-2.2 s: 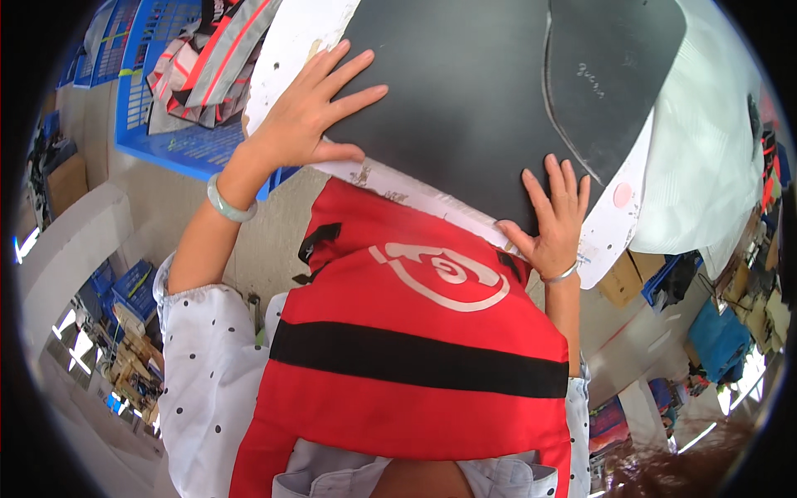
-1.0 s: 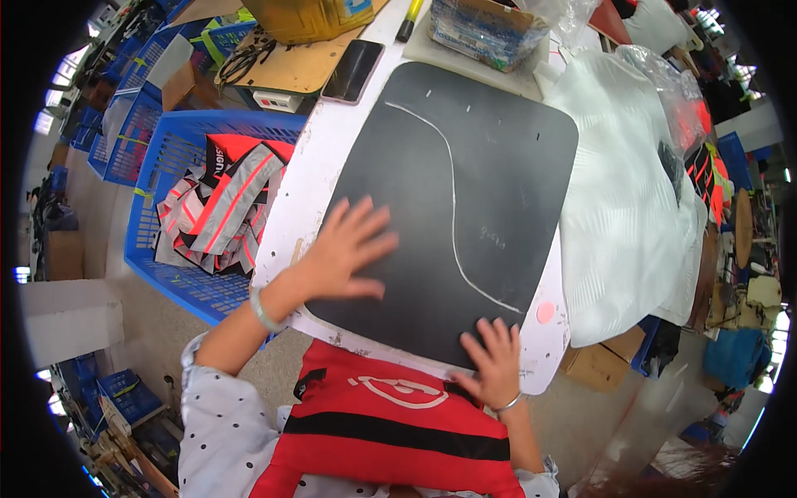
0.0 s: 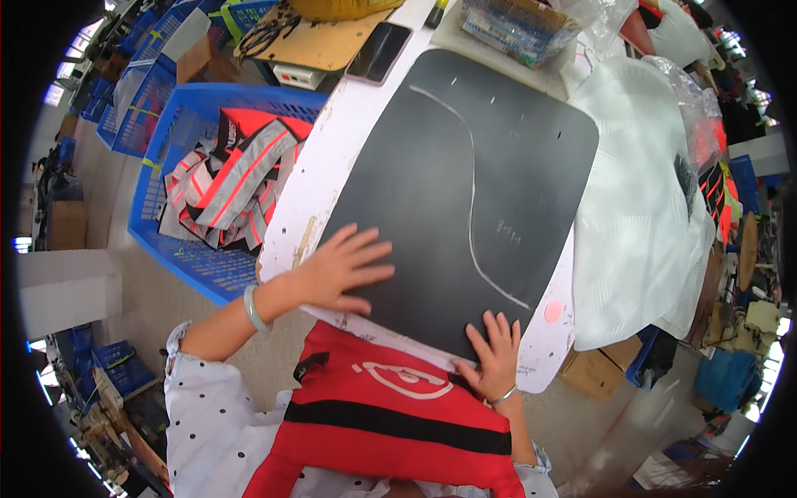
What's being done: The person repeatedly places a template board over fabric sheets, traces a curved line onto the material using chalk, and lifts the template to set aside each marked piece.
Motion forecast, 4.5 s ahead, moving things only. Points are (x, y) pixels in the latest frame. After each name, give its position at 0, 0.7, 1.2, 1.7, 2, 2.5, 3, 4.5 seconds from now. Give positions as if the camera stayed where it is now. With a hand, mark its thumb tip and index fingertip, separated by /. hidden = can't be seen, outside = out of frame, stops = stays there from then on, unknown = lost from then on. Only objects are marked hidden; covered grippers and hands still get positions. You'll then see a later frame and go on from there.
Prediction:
round pink chalk: (553, 312) (553, 312) (554, 312) (503, 214) (492, 149) (575, 194) (420, 83) (484, 196)
left hand: (368, 307)/(388, 267) (418, 160)/(412, 119) (429, 157)/(416, 115) (444, 161)/(430, 121) (453, 170)/(444, 127) (457, 171)/(447, 128) (458, 170)/(446, 128) (456, 161)/(445, 123)
right hand: (460, 359)/(473, 329) (556, 321)/(574, 309) (555, 313)/(564, 309) (511, 213)/(501, 209) (501, 151)/(495, 156) (588, 193)/(581, 193) (428, 81)/(432, 83) (489, 196)/(499, 204)

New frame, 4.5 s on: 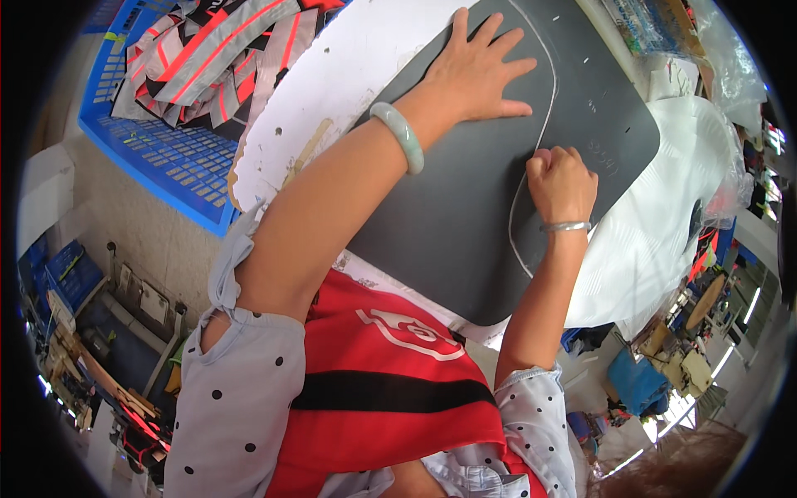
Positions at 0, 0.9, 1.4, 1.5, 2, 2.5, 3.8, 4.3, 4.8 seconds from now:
dark gray template board with curved slot: (504, 143) (504, 143) (504, 143) (504, 143) (504, 143) (496, 160) hidden hidden hidden
round pink chalk: (542, 157) (532, 273) (554, 280) (561, 282) hidden hidden (551, 291) (551, 291) hidden
white patterned fabric sheet: hidden hidden hidden hidden hidden hidden (530, 246) (522, 152) (630, 211)
right hand: (544, 157)/(548, 168) (538, 275)/(543, 278) (550, 280)/(556, 288) (557, 280)/(558, 291) (566, 260)/(572, 259) (563, 244)/(580, 237) (447, 267)/(450, 262) (598, 159)/(594, 149) (624, 294)/(616, 292)

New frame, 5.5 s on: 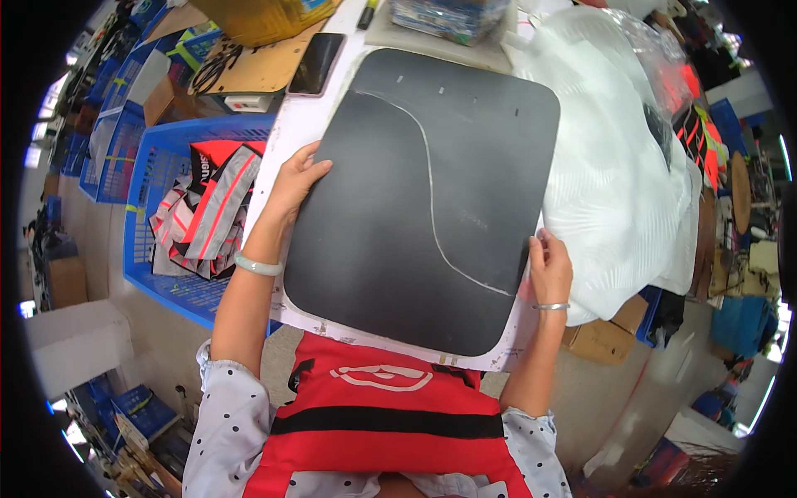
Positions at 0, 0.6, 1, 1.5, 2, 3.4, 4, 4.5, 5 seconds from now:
dark gray template board with curved slot: (421, 193) (425, 203) (436, 209) (439, 210) (440, 196) (431, 193) (428, 204) stops
round pink chalk: hidden hidden hidden hidden hidden hidden (530, 289) (530, 288) (402, 112)
left hand: (331, 164)/(329, 145) (344, 157)/(328, 139) (355, 153)/(343, 158) (343, 155)/(344, 154) (346, 156)/(343, 147) (343, 167)/(339, 155) (344, 162)/(343, 146) (375, 178)/(376, 151) (396, 182)/(394, 153)
right hand: (540, 243)/(546, 235) (539, 220)/(551, 210) (557, 212)/(568, 206) (557, 212)/(571, 206) (562, 217)/(574, 211) (546, 223)/(557, 217) (532, 290)/(551, 274) (538, 291)/(547, 281) (412, 111)/(423, 114)

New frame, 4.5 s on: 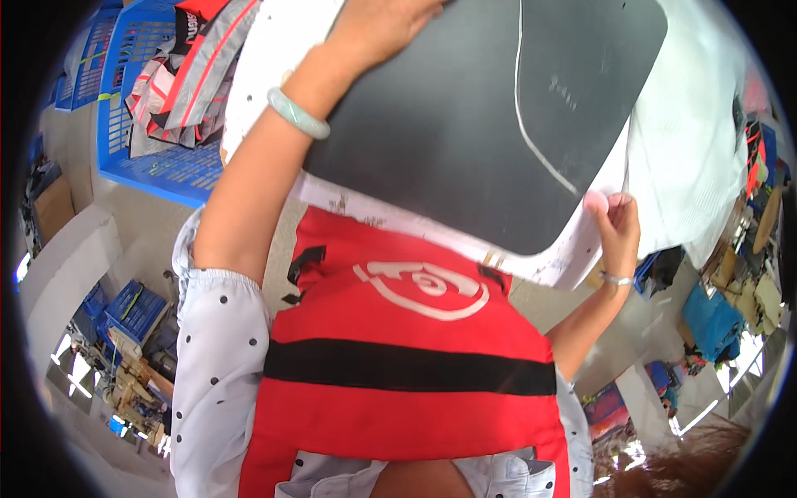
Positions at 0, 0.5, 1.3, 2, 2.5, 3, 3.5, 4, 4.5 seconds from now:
round pink chalk: (595, 202) outside outside (530, 6) (562, 96) (577, 188) (605, 206) stops
left hand: (440, 15)/outside (468, 26)/outside (475, 30)/outside (480, 25)/outside (484, 23)/outside (478, 20)/outside (462, 11)/outside (451, 9)/outside (449, 7)/outside
right hand: (595, 206)/(606, 198) outside outside (538, 7)/(548, 16) (533, 128)/(541, 133) (585, 191)/(593, 196) (645, 195)/(630, 205) (724, 399)/(739, 407) unknown

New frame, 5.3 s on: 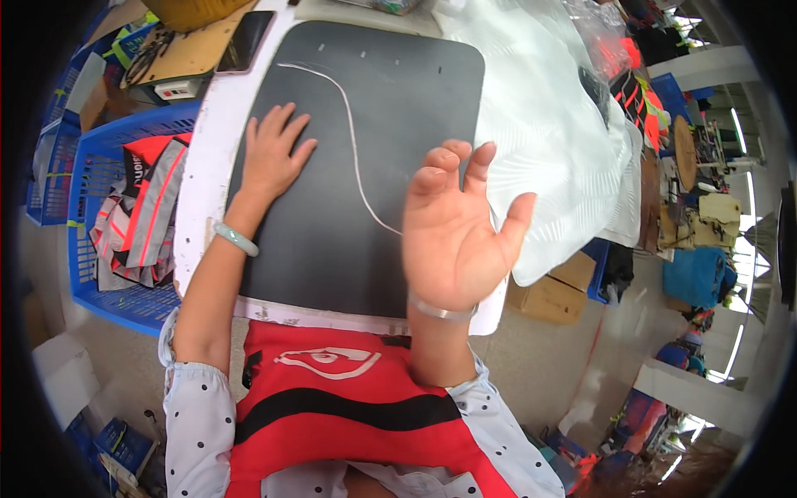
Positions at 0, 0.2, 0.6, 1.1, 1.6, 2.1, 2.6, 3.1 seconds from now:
left hand: (309, 142)/(303, 116) (308, 131)/(311, 109) (438, 358)/(508, 324) (431, 356)/(496, 312) (416, 433)/(507, 378) (221, 150)/(224, 130) (238, 146)/(240, 128) (240, 144)/(240, 130)
right hand: (537, 198)/(497, 150) (518, 194)/(482, 161) (509, 191)/(480, 168) (497, 196)/(468, 174) (504, 202)/(476, 177) (517, 209)/(488, 179) (445, 172)/(470, 152) (456, 174)/(471, 153)

